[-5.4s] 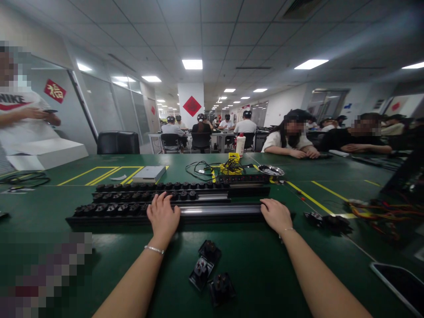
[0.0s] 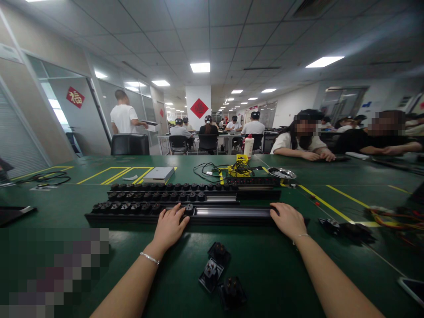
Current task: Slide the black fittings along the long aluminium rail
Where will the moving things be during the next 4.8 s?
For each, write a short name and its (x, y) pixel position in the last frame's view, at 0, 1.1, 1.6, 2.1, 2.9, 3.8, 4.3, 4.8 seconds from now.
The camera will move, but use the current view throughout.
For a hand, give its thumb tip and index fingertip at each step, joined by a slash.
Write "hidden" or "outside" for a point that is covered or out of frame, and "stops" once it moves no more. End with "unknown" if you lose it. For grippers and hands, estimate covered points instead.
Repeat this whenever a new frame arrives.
black socket fitting: (189, 209) (193, 209) (194, 210) (197, 210) (199, 209) (200, 209) (204, 209) (205, 209)
left hand: (187, 217)/(186, 210) (190, 222)/(190, 209) (189, 224)/(191, 211) (190, 225)/(193, 210) (193, 227)/(196, 211) (196, 222)/(198, 210) (197, 223)/(201, 211) (197, 224)/(202, 211)

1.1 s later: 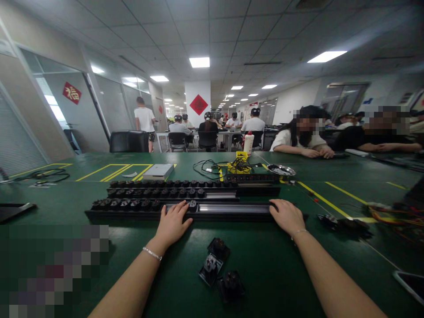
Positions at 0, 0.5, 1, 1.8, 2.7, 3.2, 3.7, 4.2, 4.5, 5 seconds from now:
black socket fitting: (193, 206) (194, 206) (197, 206) (198, 206) (200, 206) (204, 206) (205, 206) stops
left hand: (190, 219)/(190, 206) (189, 220)/(191, 208) (189, 222)/(193, 207) (193, 223)/(196, 207) (196, 218)/(198, 206) (197, 220)/(200, 208) (197, 220)/(202, 207) (200, 222)/(204, 207) stops
right hand: (271, 206)/(270, 202) (271, 205)/(270, 202) (271, 206)/(270, 202) (271, 205)/(269, 202) (273, 206)/(269, 202) (273, 206)/(269, 202) (273, 206)/(269, 202) (273, 206)/(267, 202) (274, 206)/(268, 202) (260, 205)/(256, 197)

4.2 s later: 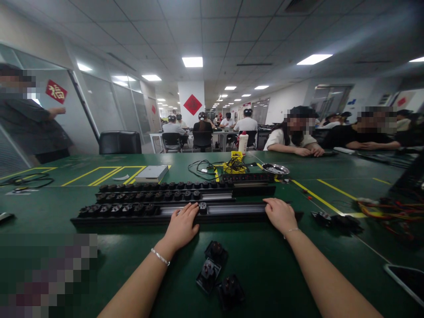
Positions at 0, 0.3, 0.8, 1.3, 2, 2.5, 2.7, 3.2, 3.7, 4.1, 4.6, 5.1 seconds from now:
black socket fitting: (203, 208) (203, 208) (204, 209) (206, 208) (208, 208) (211, 207) (212, 207) (216, 206) (218, 206) (220, 206) (221, 206) (225, 206)
right hand: (269, 206)/(263, 202) (270, 206)/(264, 202) (257, 205)/(252, 197) (207, 214)/(208, 202) (206, 210)/(206, 204) (210, 209)/(210, 204) (209, 209)/(210, 204) (213, 208)/(214, 204) (214, 208)/(216, 205) (215, 208)/(218, 205) (217, 207)/(220, 205) (221, 207)/(225, 202)

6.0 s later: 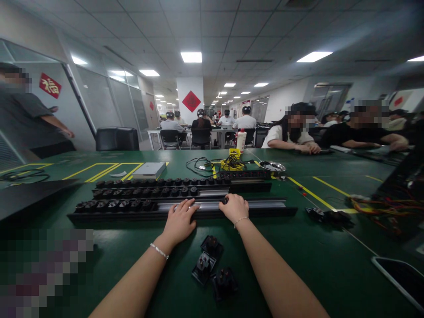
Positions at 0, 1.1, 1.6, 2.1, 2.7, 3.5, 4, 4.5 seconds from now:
black socket fitting: (225, 201) (229, 201) (233, 201) (236, 200) (239, 201) (244, 200) (249, 200) (251, 200)
right hand: (221, 203)/(225, 200) (225, 202)/(232, 199) (229, 202)/(235, 197) (232, 202)/(237, 197) (235, 202)/(240, 197) (240, 202)/(245, 197) (244, 202)/(248, 197) (246, 203)/(252, 196)

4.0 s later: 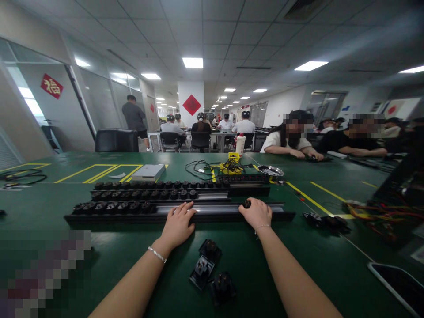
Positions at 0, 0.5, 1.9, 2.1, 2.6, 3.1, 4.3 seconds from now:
black socket fitting: (247, 204) (249, 204) (258, 204) (259, 204) (262, 204) (265, 204) (272, 205)
right hand: (242, 205)/(247, 201) (245, 207)/(251, 200) (253, 205)/(258, 199) (254, 205)/(259, 199) (257, 205)/(263, 199) (260, 205)/(266, 199) (265, 203)/(271, 202)

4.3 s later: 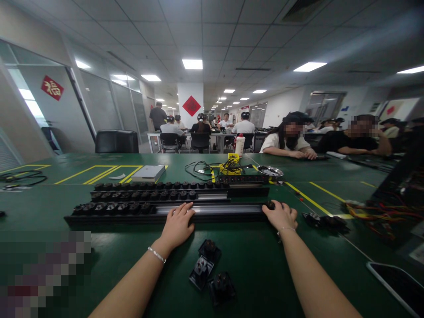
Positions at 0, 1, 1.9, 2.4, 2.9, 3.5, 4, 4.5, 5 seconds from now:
black socket fitting: (271, 206) (275, 205) (286, 205) (288, 205) (292, 206) (294, 206) (305, 212) (309, 221) (315, 226)
right hand: (264, 204)/(271, 202) (268, 205)/(277, 200) (279, 205)/(284, 201) (282, 205)/(288, 200) (285, 204)/(288, 202) (289, 205)/(292, 203) (298, 211)/(304, 210) (305, 219)/(312, 219) (258, 205)/(257, 196)

